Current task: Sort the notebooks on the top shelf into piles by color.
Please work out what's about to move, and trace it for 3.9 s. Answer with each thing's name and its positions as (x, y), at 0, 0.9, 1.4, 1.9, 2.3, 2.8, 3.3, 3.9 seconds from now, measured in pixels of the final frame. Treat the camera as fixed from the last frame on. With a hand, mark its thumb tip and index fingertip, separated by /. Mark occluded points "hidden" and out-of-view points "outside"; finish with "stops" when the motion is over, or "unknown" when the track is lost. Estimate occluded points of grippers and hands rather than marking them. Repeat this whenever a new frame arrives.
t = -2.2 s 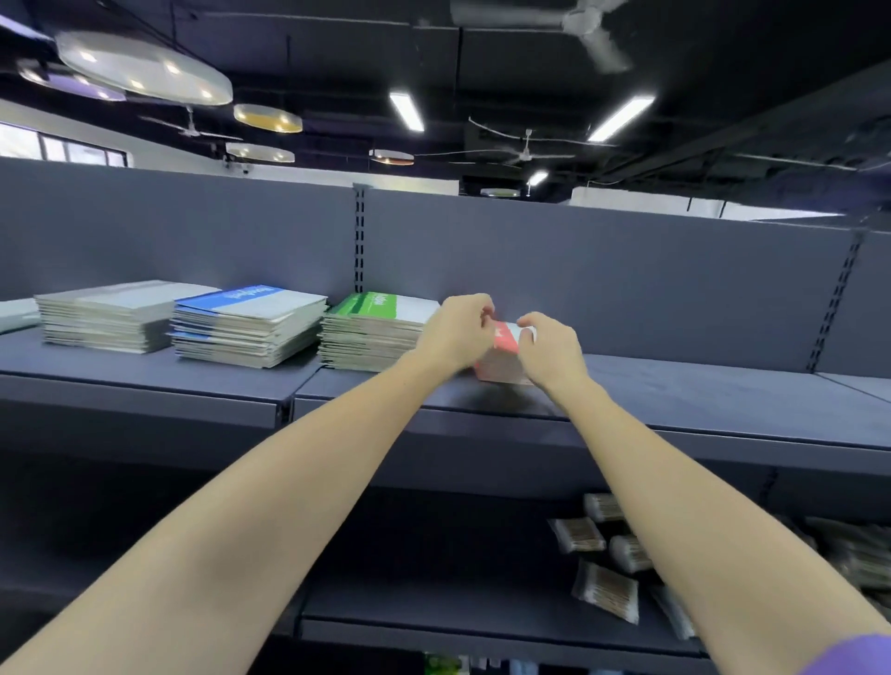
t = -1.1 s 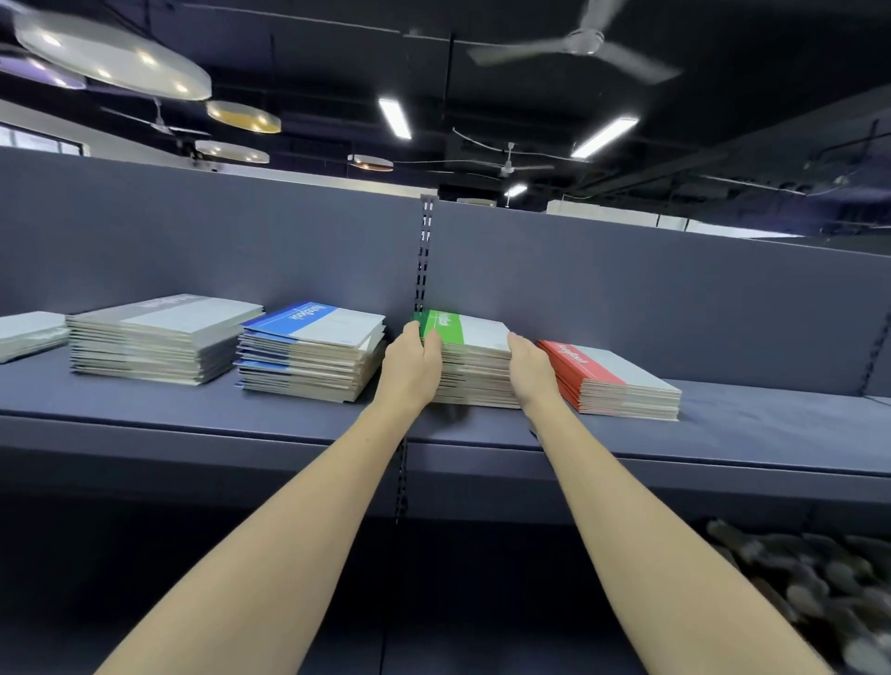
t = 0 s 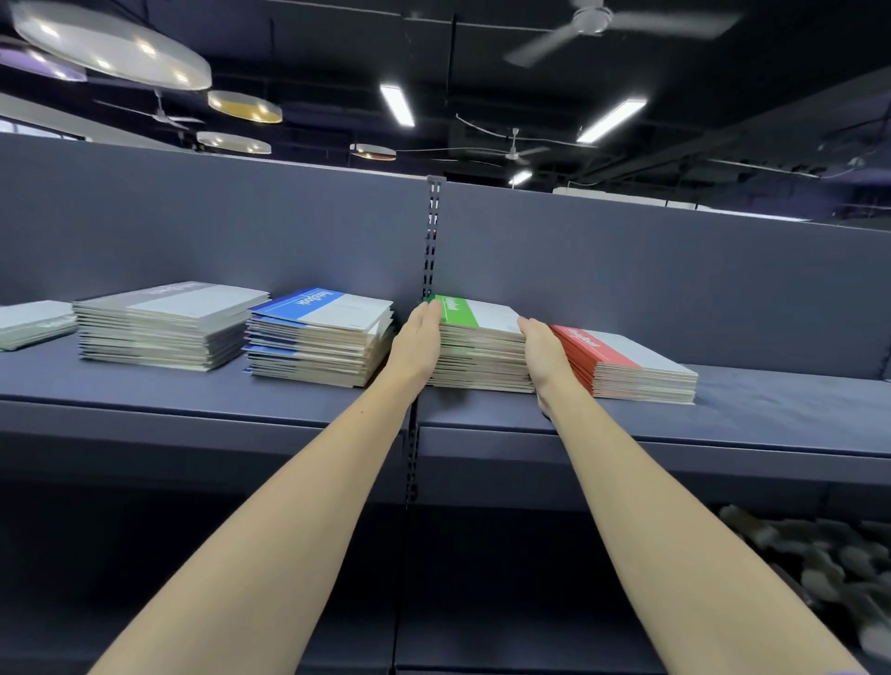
left hand: (439, 298)/(438, 305) (438, 300)/(437, 309) (476, 373)/(437, 313) (474, 345)/(450, 323) (461, 383)/(427, 347) (426, 374)/(418, 358) (458, 327)/(430, 321) (441, 302)/(437, 300)
right hand: (518, 319)/(507, 326) (517, 308)/(505, 327) (476, 344)/(477, 335) (473, 358)/(495, 338) (481, 384)/(509, 358) (504, 383)/(520, 351) (494, 340)/(506, 335) (508, 310)/(507, 319)

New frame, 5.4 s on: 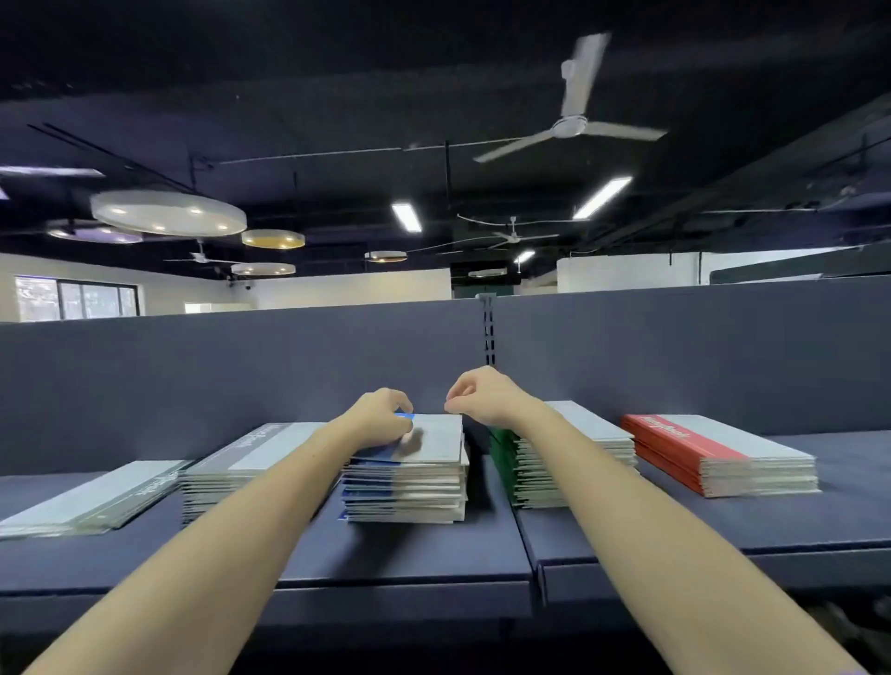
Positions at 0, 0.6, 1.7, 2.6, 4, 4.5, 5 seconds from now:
stack of blue and white notebooks: (406, 465) (396, 468) (382, 469) stops
left hand: (404, 426)/(412, 418) (404, 440)/(401, 429) (395, 502)/(392, 432) (387, 497)/(370, 468) (376, 476)/(381, 455) (373, 515)/(381, 446) (374, 501)/(381, 438)
right hand: (449, 406)/(450, 407) (425, 437)/(444, 440) (421, 507)/(429, 434) (428, 506)/(448, 465) (434, 487)/(433, 450) (433, 507)/(438, 450) (426, 493)/(438, 449)

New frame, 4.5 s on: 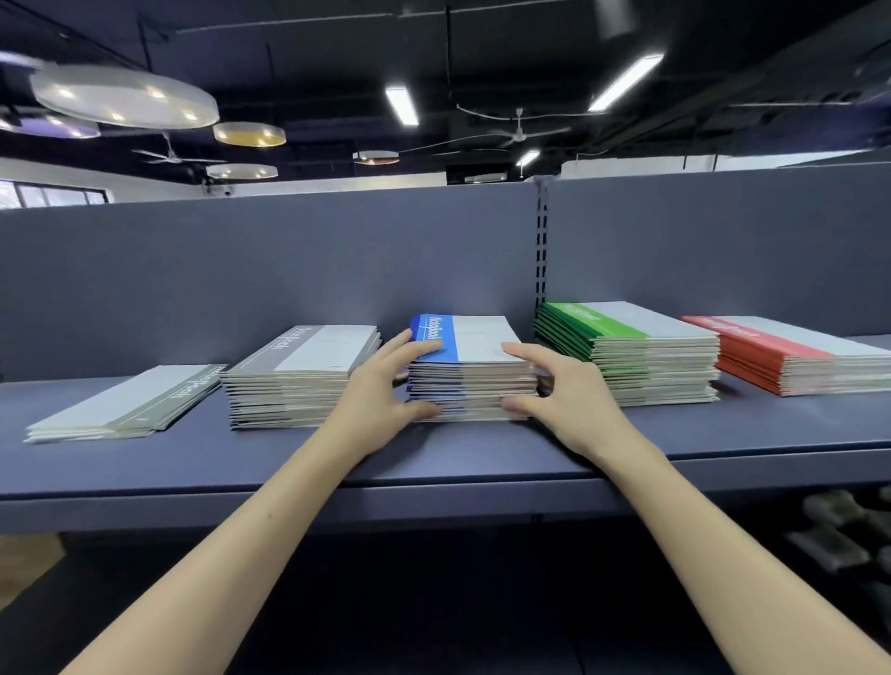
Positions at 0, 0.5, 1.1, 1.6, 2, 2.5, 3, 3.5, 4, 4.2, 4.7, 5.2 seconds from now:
left hand: (436, 412)/(441, 343) (438, 399)/(441, 334) (443, 393)/(438, 337) (448, 414)/(430, 337) (445, 410)/(433, 343) (439, 414)/(425, 346) (433, 423)/(424, 342) (435, 401)/(425, 341) (440, 368)/(429, 342) (419, 352)/(421, 340) (432, 366)/(418, 340) (444, 393)/(418, 344)
right hand: (502, 405)/(503, 347) (494, 390)/(503, 346) (500, 382)/(513, 342) (508, 408)/(511, 343) (504, 399)/(509, 343) (500, 415)/(506, 349) (515, 417)/(509, 347) (511, 403)/(508, 346) (494, 381)/(507, 346) (511, 368)/(511, 342) (506, 356)/(516, 351) (501, 392)/(511, 354)

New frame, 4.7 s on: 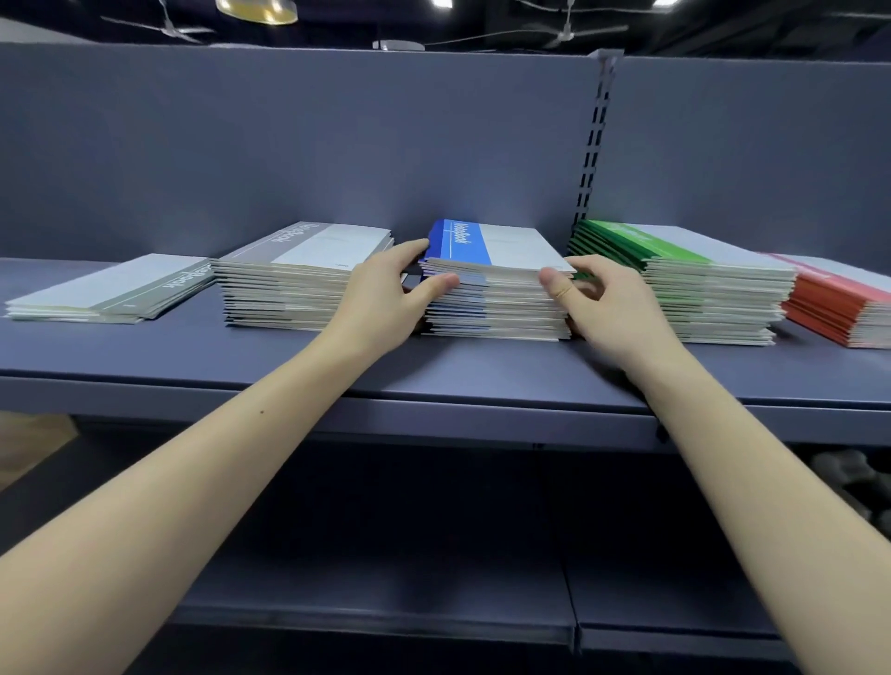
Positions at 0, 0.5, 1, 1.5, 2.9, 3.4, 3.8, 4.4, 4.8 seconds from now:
left hand: (453, 274)/(438, 244) (463, 307)/(438, 249) (450, 284)/(434, 262) (457, 310)/(441, 285) (474, 326)/(457, 262) (466, 303)/(446, 245) (458, 288)/(438, 240) (467, 308)/(449, 253) (457, 297)/(442, 270)
right hand: (540, 270)/(550, 268) (528, 312)/(544, 269) (531, 301)/(546, 269) (526, 324)/(555, 290) (514, 316)/(522, 273) (530, 308)/(534, 276) (526, 302)/(540, 263) (515, 321)/(518, 274) (531, 303)/(542, 267)

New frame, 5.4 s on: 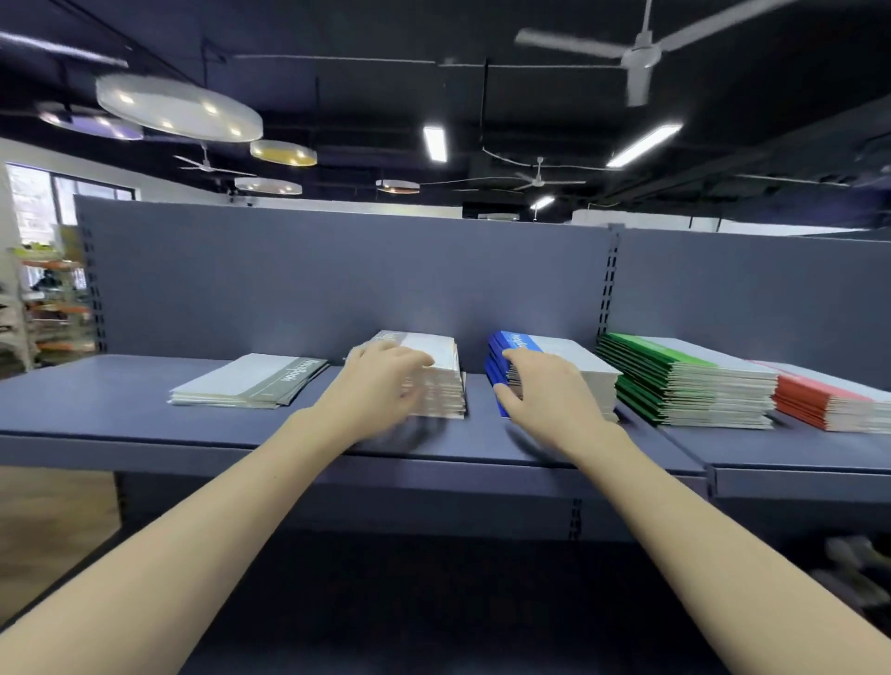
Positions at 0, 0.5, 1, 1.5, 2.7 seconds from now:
left hand: (418, 379)/(431, 361) (411, 401)/(399, 354) (409, 406)/(385, 345) (410, 406)/(391, 352) (399, 393)/(402, 366)
right hand: (502, 383)/(509, 366) (433, 385)/(443, 361) (434, 384)/(451, 368) (424, 402)/(450, 370) (437, 385)/(435, 360)

